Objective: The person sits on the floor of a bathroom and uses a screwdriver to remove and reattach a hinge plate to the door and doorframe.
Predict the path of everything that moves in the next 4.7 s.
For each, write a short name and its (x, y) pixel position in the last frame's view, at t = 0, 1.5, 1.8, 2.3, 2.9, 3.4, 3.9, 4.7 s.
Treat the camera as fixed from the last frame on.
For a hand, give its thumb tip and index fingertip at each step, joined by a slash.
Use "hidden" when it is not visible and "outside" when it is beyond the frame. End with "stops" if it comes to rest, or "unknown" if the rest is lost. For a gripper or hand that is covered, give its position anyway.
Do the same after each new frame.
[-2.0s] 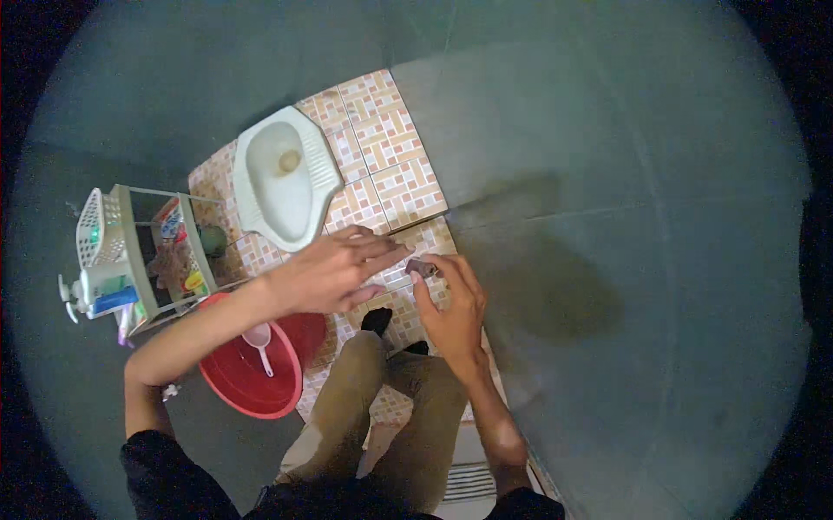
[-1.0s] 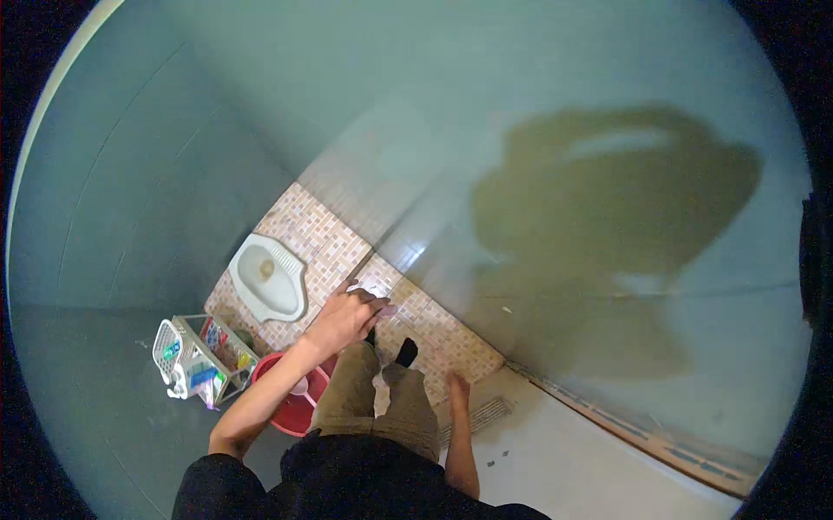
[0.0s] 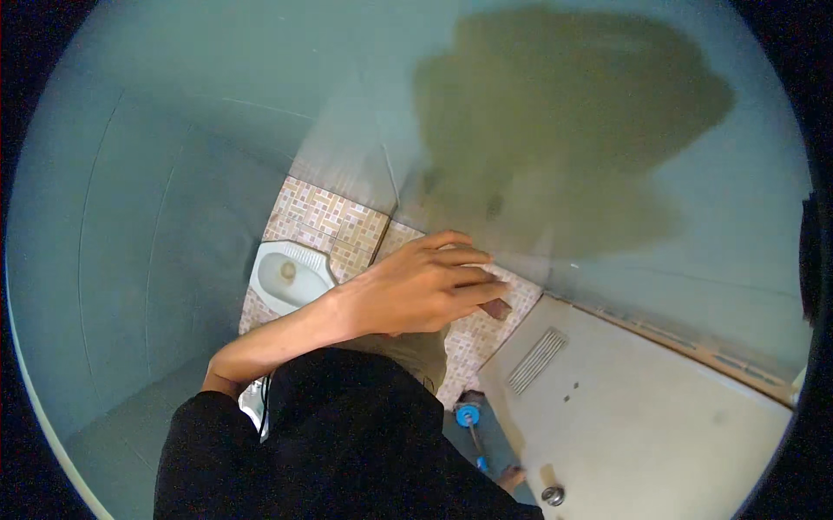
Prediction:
small brown abrasive pad: (495, 308) (486, 397) (480, 400) (497, 421) (510, 506) (484, 505) (466, 433) (431, 342)
beige door with vent: (605, 422) (595, 396) (607, 301) (536, 64) stops
left hand: (474, 307)/(499, 284) (462, 384)/(503, 378) (456, 383)/(493, 383) (488, 402)/(521, 407) (510, 475)/(524, 492) (486, 479)/(492, 490) (461, 424)/(467, 433) (431, 333)/(436, 344)
right hand: (531, 458)/(527, 454) (480, 321)/(485, 321) (479, 299)/(482, 299) (486, 306)/(486, 304) (446, 347)/(443, 343) (339, 358)/(334, 354) (358, 332)/(359, 328) (440, 305)/(442, 304)

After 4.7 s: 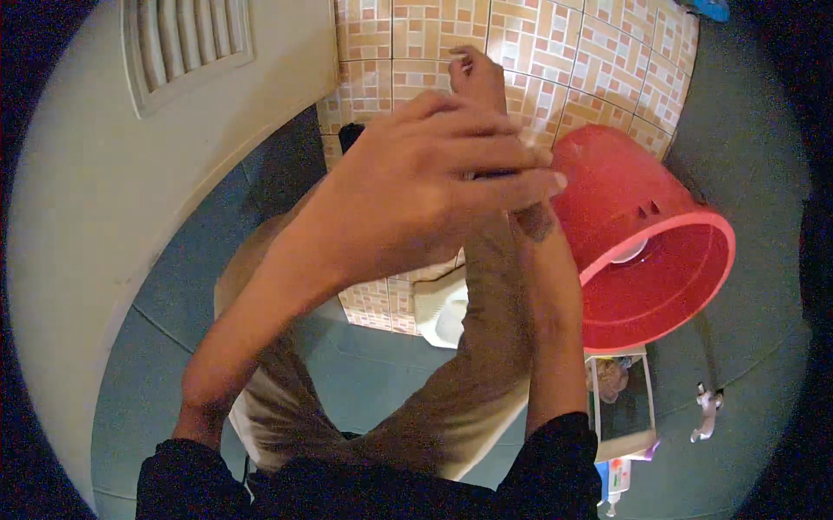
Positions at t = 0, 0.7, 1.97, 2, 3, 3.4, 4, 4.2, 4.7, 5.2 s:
small brown abrasive pad: (532, 217) (484, 184) hidden hidden (472, 165) (416, 405) (370, 461) (359, 497) (326, 465) (311, 326)
beige door with vent: (78, 195) (78, 195) (78, 195) (78, 195) (78, 195) (78, 195) (115, 140) (95, 67) hidden hidden
left hand: (488, 213)/(544, 186) (447, 172)/(493, 149) (436, 114)/(471, 102) (432, 116)/(467, 104) (415, 137)/(453, 144) (410, 385)/(433, 453) (368, 446)/(374, 484) (359, 485)/outside (323, 436)/(304, 483) (312, 298)/(277, 336)
right hand: (452, 65)/(454, 58) (449, 4)/outside outside outside outside (229, 156)/(244, 110) (215, 179)/(258, 136) (257, 155)/(319, 113) (379, 119)/(412, 50) (365, 108)/(436, 86)

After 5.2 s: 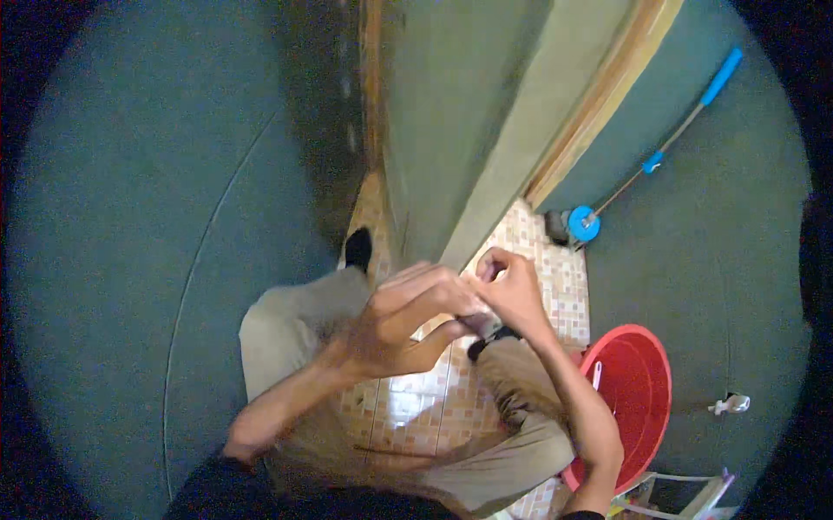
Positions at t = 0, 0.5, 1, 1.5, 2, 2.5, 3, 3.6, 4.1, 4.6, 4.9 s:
small brown abrasive pad: (478, 320) (437, 272) (382, 199) (390, 226) (378, 222) (390, 217) (385, 220) (368, 205) (358, 200) (345, 195) (442, 213)
beige door with vent: (488, 84) (471, 163) (514, 166) (525, 129) (512, 83) (477, 72) (466, 86) (470, 76) (483, 72) (511, 67) (505, 61)
left hand: (464, 323)/(469, 306) (427, 274)/(421, 256) (384, 214)/(376, 197) (393, 231)/(386, 217) (383, 229)/(379, 218) (394, 231)/(384, 215) (388, 230)/(375, 221) (370, 220)/(356, 208) (364, 213)/(347, 198) (359, 207)/(341, 194) (443, 223)/(436, 212)
right hand: (457, 279)/(485, 277) (455, 276)/(491, 286) (515, 261)/(529, 257) (527, 267)/(550, 270) (495, 274)/(523, 292) (451, 285)/(472, 288) (440, 314)/(452, 278) (438, 310)/(449, 271) (479, 288)/(496, 273) (511, 268)/(538, 287) (514, 260)/(537, 274)

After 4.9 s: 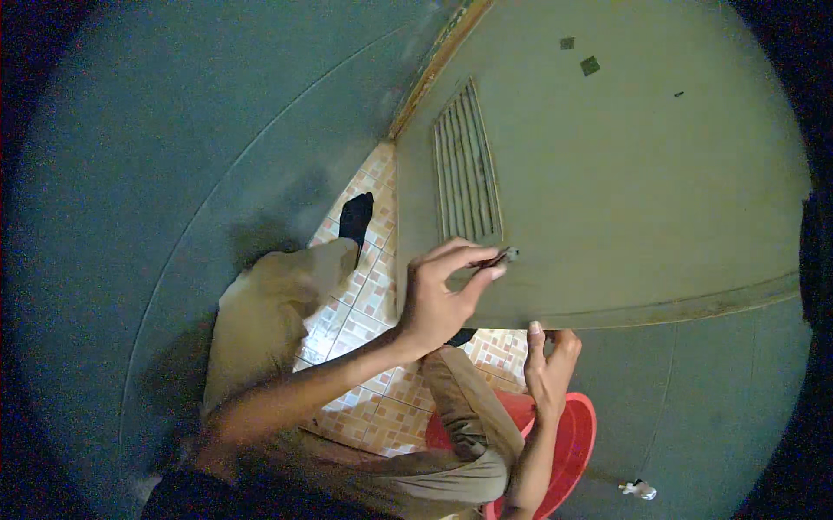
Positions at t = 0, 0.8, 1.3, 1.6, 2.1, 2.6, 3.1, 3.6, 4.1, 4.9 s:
small brown abrasive pad: (497, 259) (483, 292) (458, 263) (504, 285) (476, 271) (441, 271) (482, 267) (483, 270) (472, 261) (489, 264)
beige door with vent: (631, 149) (640, 149) (639, 138) (636, 139) (632, 138) (633, 135) (622, 157) (651, 159) (655, 136) (642, 149)
left hand: (492, 269)/(491, 256) (473, 295)/(480, 287) (450, 267)/(459, 263) (481, 289)/(499, 280) (466, 280)/(478, 271) (438, 278)/(446, 270) (480, 309)/(479, 269) (484, 322)/(484, 275) (479, 308)/(470, 263) (495, 319)/(487, 268)
right hand: (531, 322)/(540, 338) (554, 323)/(548, 343) (547, 324)/(542, 345) (546, 327)/(540, 350) (549, 325)/(546, 348) (541, 325)/(539, 348) (542, 320)/(540, 343) (546, 318)/(536, 332) (524, 316)/(535, 316) (521, 319)/(531, 324)

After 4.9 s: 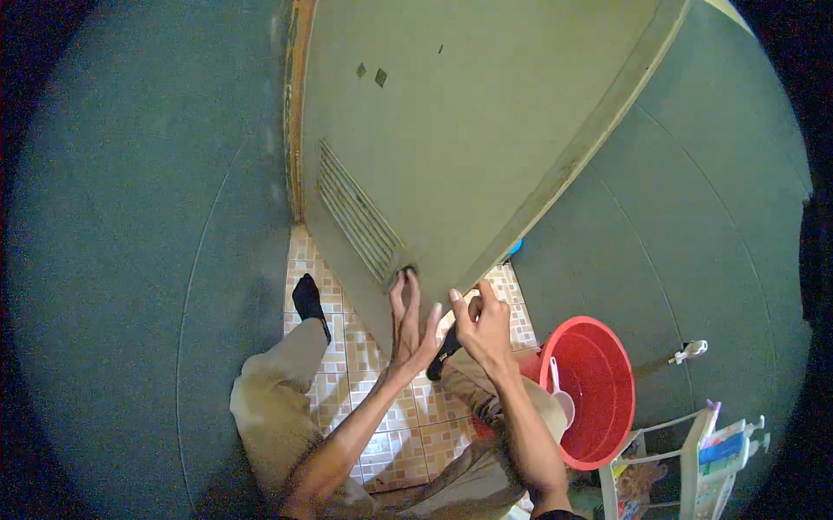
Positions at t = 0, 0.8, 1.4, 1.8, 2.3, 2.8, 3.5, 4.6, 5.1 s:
small brown abrasive pad: (407, 270) (419, 272) (419, 281) (389, 302) (417, 279) (406, 287) (388, 306) (426, 282) (382, 305)
left hand: (438, 307)/(409, 274) (442, 315)/(417, 277) (443, 323)/(419, 285) (405, 314)/(387, 298) (438, 320)/(415, 284) (429, 319)/(403, 291) (403, 319)/(387, 306) (460, 333)/(428, 288) (404, 321)/(386, 306)

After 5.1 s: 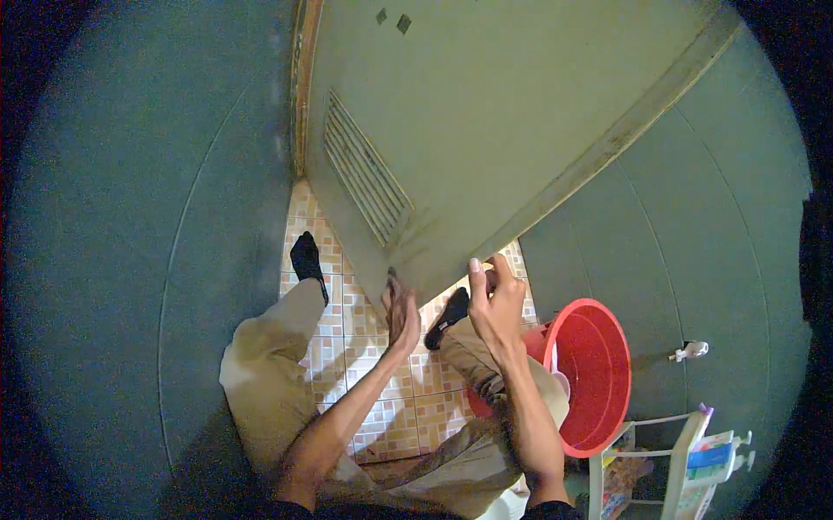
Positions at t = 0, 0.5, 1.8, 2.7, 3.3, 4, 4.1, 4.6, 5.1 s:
small brown abrasive pad: (392, 272) (428, 247) (393, 263) (413, 246) (390, 262) (442, 246) (435, 246) (394, 268) (445, 255)
left hand: (414, 290)/(395, 273) (449, 296)/(431, 254) (408, 275)/(395, 260) (429, 280)/(411, 250) (405, 277)/(391, 262) (459, 298)/(442, 251) (452, 297)/(435, 252) (413, 289)/(397, 271) (458, 308)/(445, 261)
right hand: (478, 261)/(483, 273) (478, 265)/(485, 267) (494, 264)/(483, 263) (497, 266)/(488, 265) (462, 273)/(480, 268) stops

